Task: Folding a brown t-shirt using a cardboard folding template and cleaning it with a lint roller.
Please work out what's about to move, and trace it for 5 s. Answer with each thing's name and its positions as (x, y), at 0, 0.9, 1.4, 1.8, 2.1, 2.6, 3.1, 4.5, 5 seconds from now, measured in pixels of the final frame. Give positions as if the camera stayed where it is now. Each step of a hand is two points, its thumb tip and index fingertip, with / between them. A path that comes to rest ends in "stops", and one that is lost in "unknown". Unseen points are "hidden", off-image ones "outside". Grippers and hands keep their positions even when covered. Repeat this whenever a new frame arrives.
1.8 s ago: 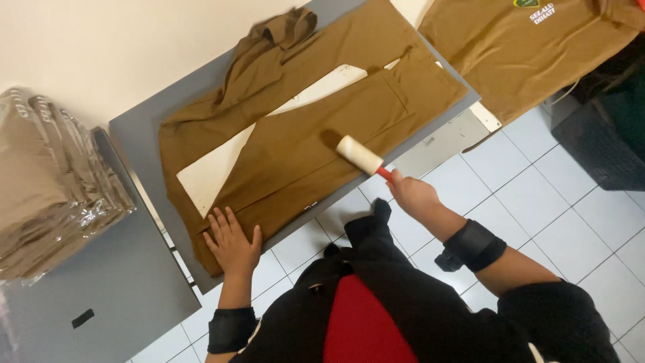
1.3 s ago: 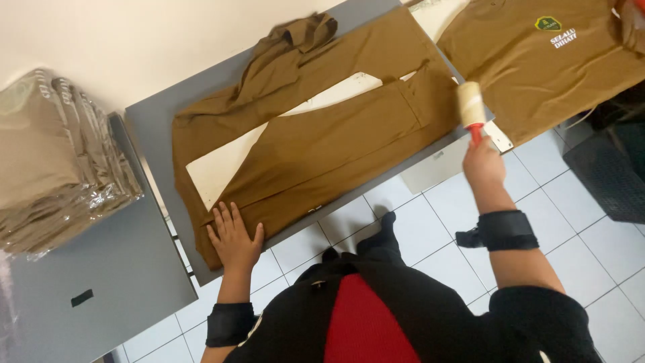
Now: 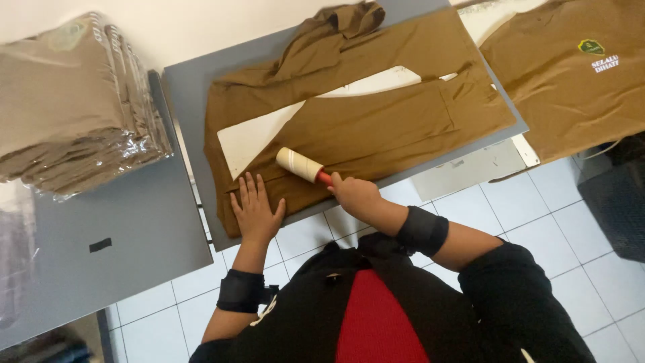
lint roller with red handle: (305, 168) (409, 144) (552, 96) (547, 28) (523, 1) outside stops
brown long-sleeved t-shirt: (348, 121) (348, 121) (348, 121) (348, 121) (348, 121) (348, 121) (362, 133) (343, 123) (348, 127)
left hand: (283, 200)/(257, 175) (284, 199)/(258, 175) (289, 200)/(263, 176) (286, 198)/(263, 173) (281, 206)/(268, 191) (277, 207)/(270, 194) (315, 78)/(317, 68) unknown
right hand: (333, 186)/(344, 181) (425, 174)/(435, 172) (536, 129)/(552, 134) (539, 61)/(548, 61) (509, 22)/(517, 19) (483, 6)/outside (452, 51)/(441, 33) (497, 48)/(493, 43) (496, 77)/(489, 67)

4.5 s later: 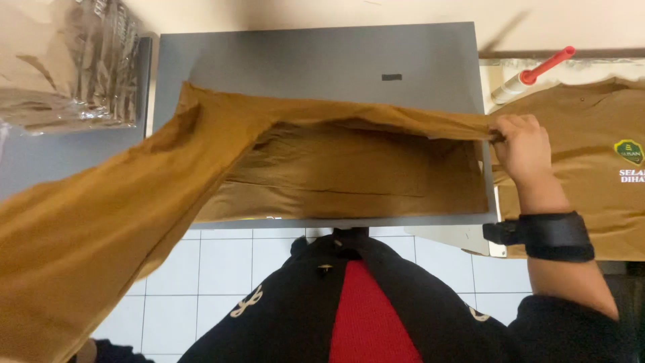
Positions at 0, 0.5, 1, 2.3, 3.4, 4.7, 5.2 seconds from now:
brown long-sleeved t-shirt: (312, 156) (328, 156) (298, 166) (299, 166) (323, 166) (331, 151) (332, 151)
right hand: (495, 139)/(492, 133) (493, 164)/(491, 149) (355, 192)/(352, 149) (402, 299)/(365, 297) (507, 148)/(503, 129) (486, 176)/(493, 163) (485, 126)/(484, 138)

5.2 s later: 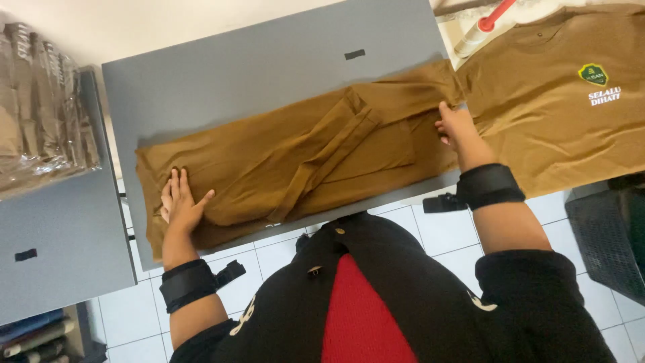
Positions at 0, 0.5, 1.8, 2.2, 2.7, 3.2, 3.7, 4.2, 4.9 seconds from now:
brown long-sleeved t-shirt: (302, 161) (298, 161) (295, 155) (296, 165) (298, 161) (291, 155) (268, 173) (280, 162) (289, 167)
left hand: (215, 195)/(183, 169) (217, 195)/(184, 170) (216, 189)/(178, 164) (217, 195)/(180, 170) (214, 196)/(213, 193) (224, 217)/(214, 191) (217, 218)/(207, 205) (186, 200)/(196, 194) (177, 199)/(179, 195)
right hand: (439, 103)/(440, 114) (437, 98)/(441, 102) (434, 83)/(452, 51) (409, 137)/(408, 101) (355, 109)/(336, 101) (362, 103)/(348, 96) (390, 145)/(393, 136) (437, 258)/(434, 246) (497, 221)/(481, 221)

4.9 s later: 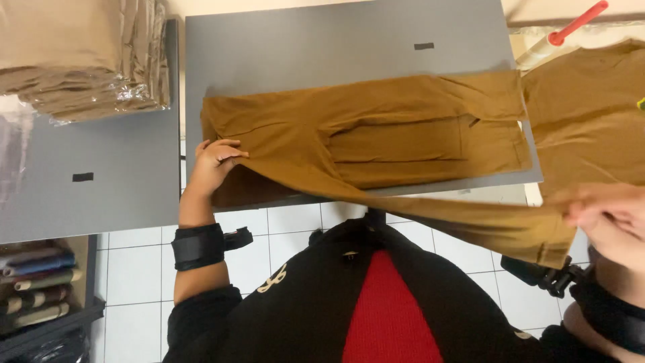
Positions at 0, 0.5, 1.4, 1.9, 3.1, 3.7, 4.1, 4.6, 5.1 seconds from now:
lint roller with red handle: (552, 40) (552, 40) (552, 40) (565, 75) (478, 138) (483, 139) (303, 177) (202, 242) (302, 161)
brown long-sleeved t-shirt: (363, 141) (362, 138) (361, 136) (361, 136) (361, 136) (361, 136) (361, 136) (355, 136) (347, 132)
left hand: (239, 159)/(242, 155) (260, 136)/(252, 108) (307, 164)/(271, 134) (237, 167)/(220, 153) (224, 164)/(203, 119) (227, 201)/(208, 182) (233, 204)/(232, 203) (213, 252)/(215, 237) (198, 237)/(200, 231)
right hand: (565, 227)/(548, 225) (488, 118)/(484, 96) (543, 54)/(530, 37) (603, 104)/(614, 99) (492, 159)/(513, 159) (502, 166)/(515, 159) (353, 177)/(350, 166) (251, 210)/(251, 206) (309, 155)/(316, 150)

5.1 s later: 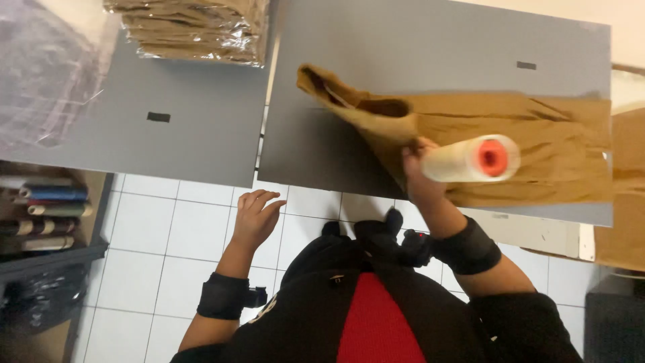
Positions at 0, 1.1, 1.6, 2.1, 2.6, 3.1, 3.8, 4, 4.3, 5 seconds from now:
lint roller with red handle: (466, 161) (552, 227) (554, 220) (576, 192) (432, 163) (520, 168) (544, 148) (524, 166) (588, 123) (584, 121)
brown long-sleeved t-shirt: (443, 136) (476, 161) (479, 161) (525, 119) (438, 151) (441, 160) (432, 155) (432, 159) (430, 140) (430, 140)
white cardboard folding template: hidden hidden hidden hidden (312, 150) (322, 150) (306, 141) (310, 125) (308, 111) (308, 111)
left hand: (277, 207)/(283, 202) (329, 184)/(335, 183) (381, 195)/(398, 191) (319, 193)/(324, 182) (246, 213)/(243, 199) (313, 146)/(325, 136) (400, 133)/(399, 100) (399, 130)/(401, 98) (401, 130)/(406, 98) (393, 132)/(394, 97)
right hand: (406, 151)/(414, 148) (516, 216)/(514, 227) (510, 211)/(515, 222) (509, 169)/(537, 165) (436, 182)/(439, 163) (506, 185)/(521, 179) (539, 168)/(552, 153) (530, 184)/(538, 174) (577, 146)/(586, 146) (572, 142)/(582, 144)

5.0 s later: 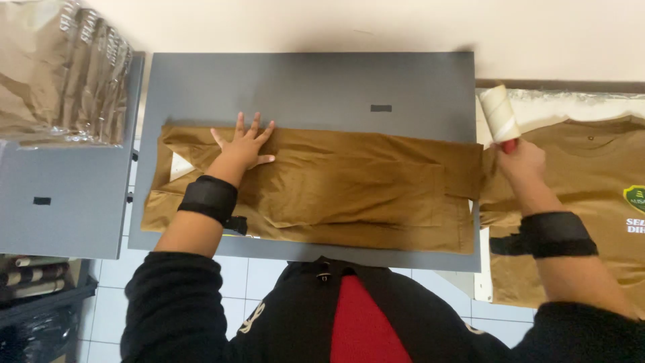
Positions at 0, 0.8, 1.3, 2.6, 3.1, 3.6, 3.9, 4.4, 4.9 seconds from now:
lint roller with red handle: (502, 120) (306, 213) (470, 220) (309, 201) (436, 210) (420, 195) (455, 207) (410, 195) (367, 190)
left hand: (276, 160)/(275, 124) (232, 211)/(235, 185) (234, 203)/(235, 177) stops
right hand: (492, 144)/(508, 144) (315, 245)/(329, 235) (449, 237)/(469, 240) (312, 232)/(328, 227) (418, 232)/(439, 234) (406, 221)/(428, 222) (436, 229)/(460, 231) (399, 224)/(418, 224) (361, 219)/(378, 214)

